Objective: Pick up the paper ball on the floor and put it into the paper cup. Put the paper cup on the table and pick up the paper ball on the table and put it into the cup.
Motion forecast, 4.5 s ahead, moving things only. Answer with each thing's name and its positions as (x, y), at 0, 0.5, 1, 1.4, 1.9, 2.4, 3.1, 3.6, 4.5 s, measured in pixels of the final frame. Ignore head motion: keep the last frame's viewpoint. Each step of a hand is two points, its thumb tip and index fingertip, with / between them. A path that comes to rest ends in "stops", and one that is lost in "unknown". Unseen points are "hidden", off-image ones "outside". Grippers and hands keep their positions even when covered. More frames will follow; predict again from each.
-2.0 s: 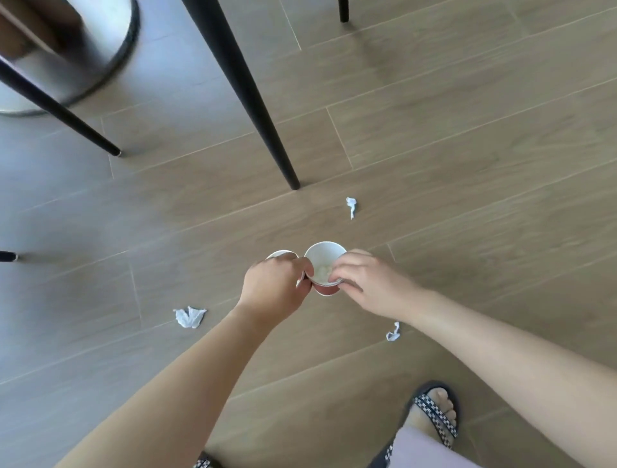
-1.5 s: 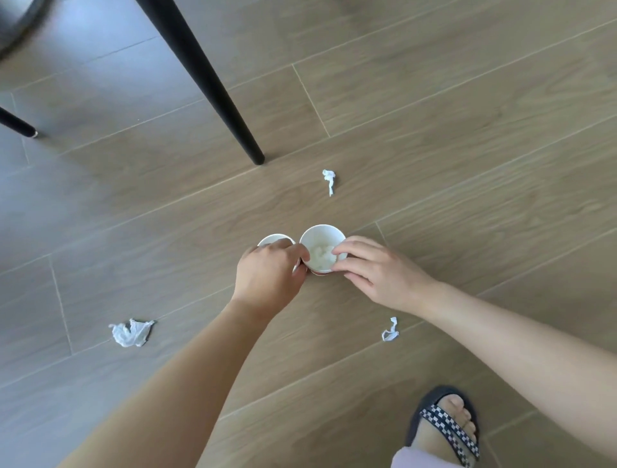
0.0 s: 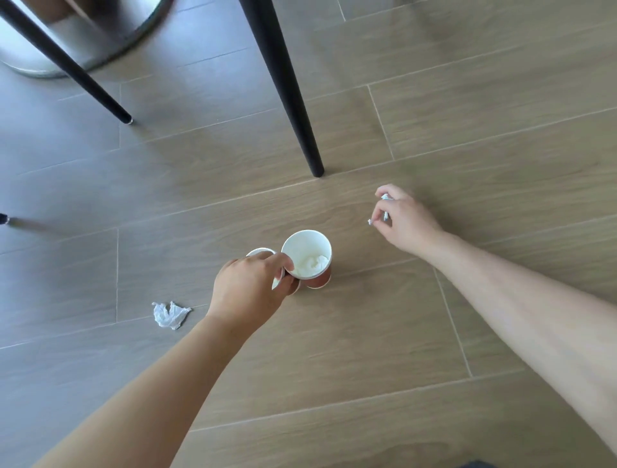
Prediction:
red paper cup stack: (268, 262) (208, 254) (128, 290) (77, 334) (89, 339) (106, 321) (122, 316) (63, 289) hidden
red paper cup stack: (308, 258) (245, 247) (150, 265) (98, 307) (108, 309) (125, 295) (138, 289) (104, 282) hidden
small curled paper scrap: (370, 222) (306, 232) (166, 299) hidden hidden hidden hidden hidden hidden
small twisted paper scrap: (387, 206) (333, 226) hidden hidden hidden hidden hidden hidden hidden
large crumpled white tissue: (171, 315) (171, 315) (171, 315) (171, 315) (190, 320) (116, 281) hidden hidden hidden
left hand: (292, 275)/(289, 271) (225, 256)/(226, 253) (131, 281)/(133, 273) (72, 320)/(81, 314) (84, 322)/(90, 316) (104, 303)/(111, 298) (119, 296)/(127, 291) (80, 289)/(90, 280) unknown
right hand: (375, 221)/(379, 225) (327, 226)/(328, 233) (207, 279)/(210, 282) (168, 313)/(171, 316) (189, 316)/(189, 324) (114, 289)/(107, 293) (134, 285)/(134, 279) (116, 290)/(120, 284) unknown

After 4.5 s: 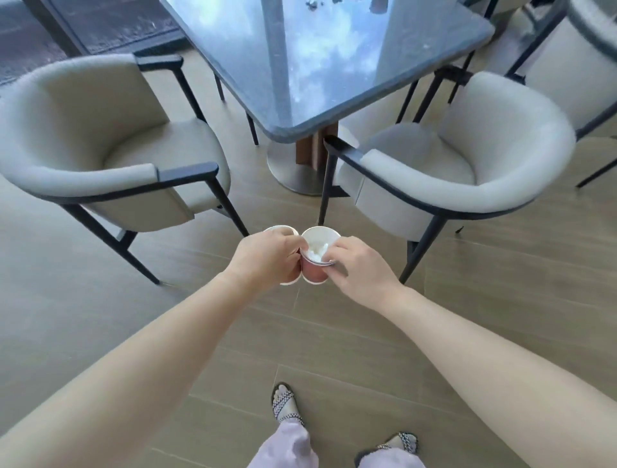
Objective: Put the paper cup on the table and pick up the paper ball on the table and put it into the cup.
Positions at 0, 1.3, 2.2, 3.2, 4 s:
red paper cup stack: (286, 253) (524, 188) outside outside outside
red paper cup stack: (318, 254) (537, 201) outside outside outside
left hand: (298, 249)/(308, 244) (566, 174)/(571, 174) outside outside outside
right hand: (327, 264)/(326, 261) (584, 207)/(578, 201) outside outside outside

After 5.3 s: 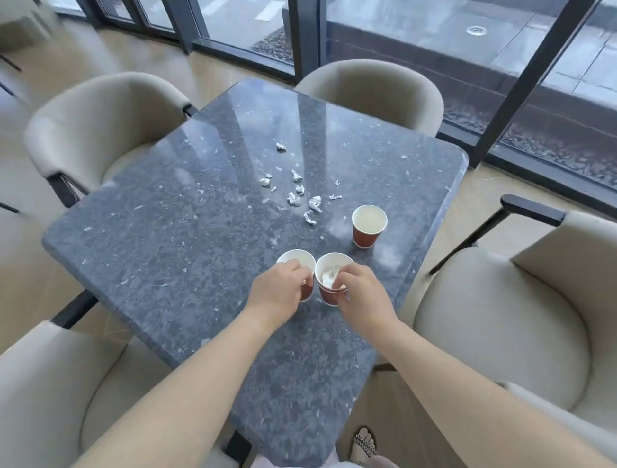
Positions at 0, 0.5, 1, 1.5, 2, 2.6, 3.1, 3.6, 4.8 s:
red paper cup stack: (299, 271) (296, 256) (292, 260) (292, 260) (292, 260) (292, 260) (292, 260) (292, 260) (258, 222)
red paper cup stack: (332, 277) (328, 261) (331, 268) (331, 268) (331, 268) (331, 268) (331, 268) (331, 268) (286, 219)
small white paper ball: (265, 181) (265, 181) (265, 181) (265, 181) (265, 182) (277, 196) (289, 219) hidden hidden
crumpled white paper scrap: (293, 200) (293, 200) (293, 200) (293, 200) (295, 182) (296, 184) (315, 202) hidden hidden
left hand: (296, 282)/(309, 282) (302, 262)/(299, 259) (278, 213)/(278, 204) (280, 206)/(272, 188) (273, 186)/(267, 179) (275, 187)/(276, 187) (289, 212)/(291, 211) (298, 256)/(301, 246) (269, 222)/(263, 222)
right hand: (342, 293)/(337, 291) (325, 271)/(325, 262) (309, 220)/(308, 212) (294, 194)/(292, 186) (292, 182)/(289, 181) (293, 184)/(289, 185) (306, 207)/(300, 204) (322, 257)/(315, 249) (278, 220)/(278, 218)

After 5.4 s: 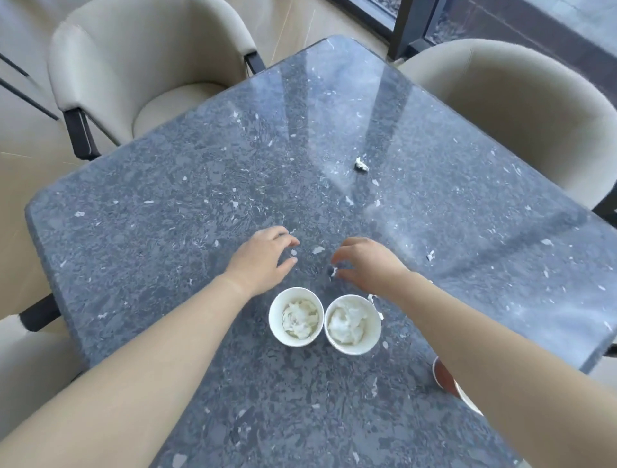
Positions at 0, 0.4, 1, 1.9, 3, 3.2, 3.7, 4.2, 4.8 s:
red paper cup stack: (296, 317) (296, 317) (296, 317) (296, 318) (309, 270) (309, 272) (308, 277) (333, 242) (329, 240)
small white paper ball: (361, 165) (361, 165) (354, 194) hidden hidden hidden hidden hidden hidden
larger crumpled paper wad: (391, 284) (391, 284) (391, 284) (391, 284) (382, 279) (354, 254) (370, 279) stops
thin white paper sliver: (423, 282) (423, 282) (423, 282) (423, 282) (423, 282) (423, 282) (423, 282) (423, 282) (408, 279)
left hand: (295, 257)/(296, 242) (304, 249)/(307, 225) (305, 250)/(308, 226) (299, 339)/(301, 290) (320, 294)/(310, 235) (320, 296)/(310, 237) (319, 304)/(305, 242) (346, 261)/(331, 210) (341, 261)/(327, 209)
right hand: (336, 270)/(331, 260) (344, 221)/(347, 221) (343, 196)/(344, 199) (318, 318)/(313, 307) (389, 279)/(376, 280) (353, 260)/(341, 257) (386, 280)/(373, 268) (437, 278)/(431, 258) (416, 277)/(404, 276)

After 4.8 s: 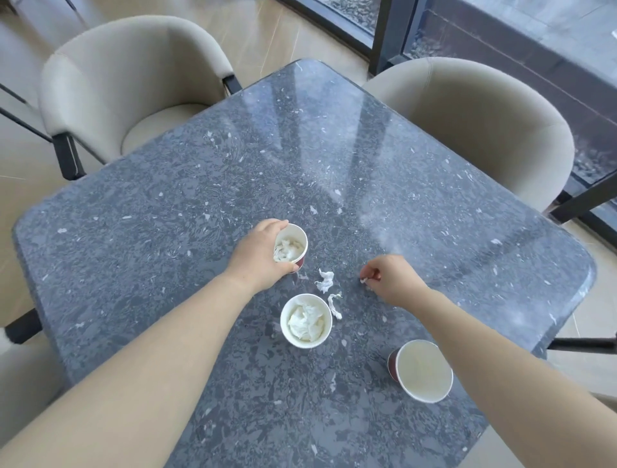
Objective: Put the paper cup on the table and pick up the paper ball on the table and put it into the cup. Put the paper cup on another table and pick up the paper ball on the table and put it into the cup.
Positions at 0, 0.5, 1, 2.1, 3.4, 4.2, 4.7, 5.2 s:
red paper cup stack: (289, 246) (286, 252) (284, 256) (259, 329) (336, 356) (285, 401) outside outside
red paper cup stack: (307, 320) (307, 320) (307, 320) (307, 320) (449, 381) (354, 390) outside outside
single red paper cup: (421, 371) (421, 371) (421, 371) (421, 371) (421, 371) (350, 402) outside outside
larger crumpled paper wad: (325, 281) (327, 284) (333, 297) hidden hidden hidden hidden hidden
left hand: (298, 265)/(286, 217) (294, 273)/(282, 224) (291, 277)/(279, 228) (259, 372)/(240, 311) (328, 418)/(335, 404) (291, 467)/(286, 457) outside outside
right hand: (373, 278)/(363, 278) (332, 288)/(323, 276) (335, 306)/(324, 298) (281, 330)/(264, 316) (469, 438)/(452, 413) (382, 440)/(367, 431) outside outside

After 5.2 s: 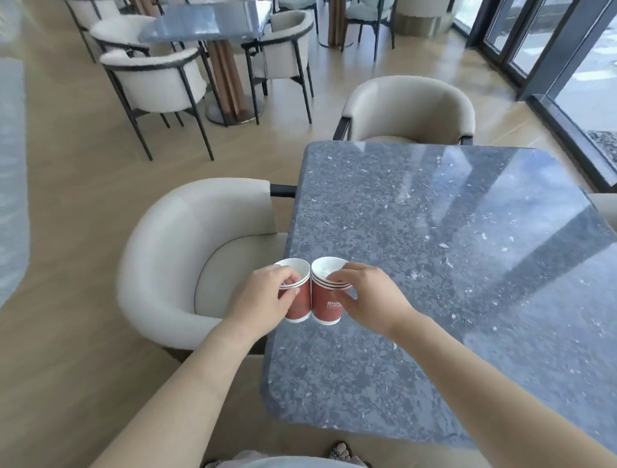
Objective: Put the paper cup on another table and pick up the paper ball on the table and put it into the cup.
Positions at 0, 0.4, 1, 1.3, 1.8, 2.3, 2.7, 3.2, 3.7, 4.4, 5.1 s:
red paper cup stack: (295, 290) (205, 283) outside outside outside outside outside outside hidden hidden hidden
red paper cup stack: (329, 283) (234, 270) outside outside outside outside outside outside hidden hidden hidden
single red paper cup: (327, 307) (248, 294) (35, 331) outside outside outside outside outside outside outside hidden
left hand: (295, 286)/(298, 285) (205, 277)/(208, 272) outside outside outside outside outside outside unknown
right hand: (342, 289)/(329, 285) (251, 276)/(236, 270) (22, 311)/outside outside outside outside outside outside unknown

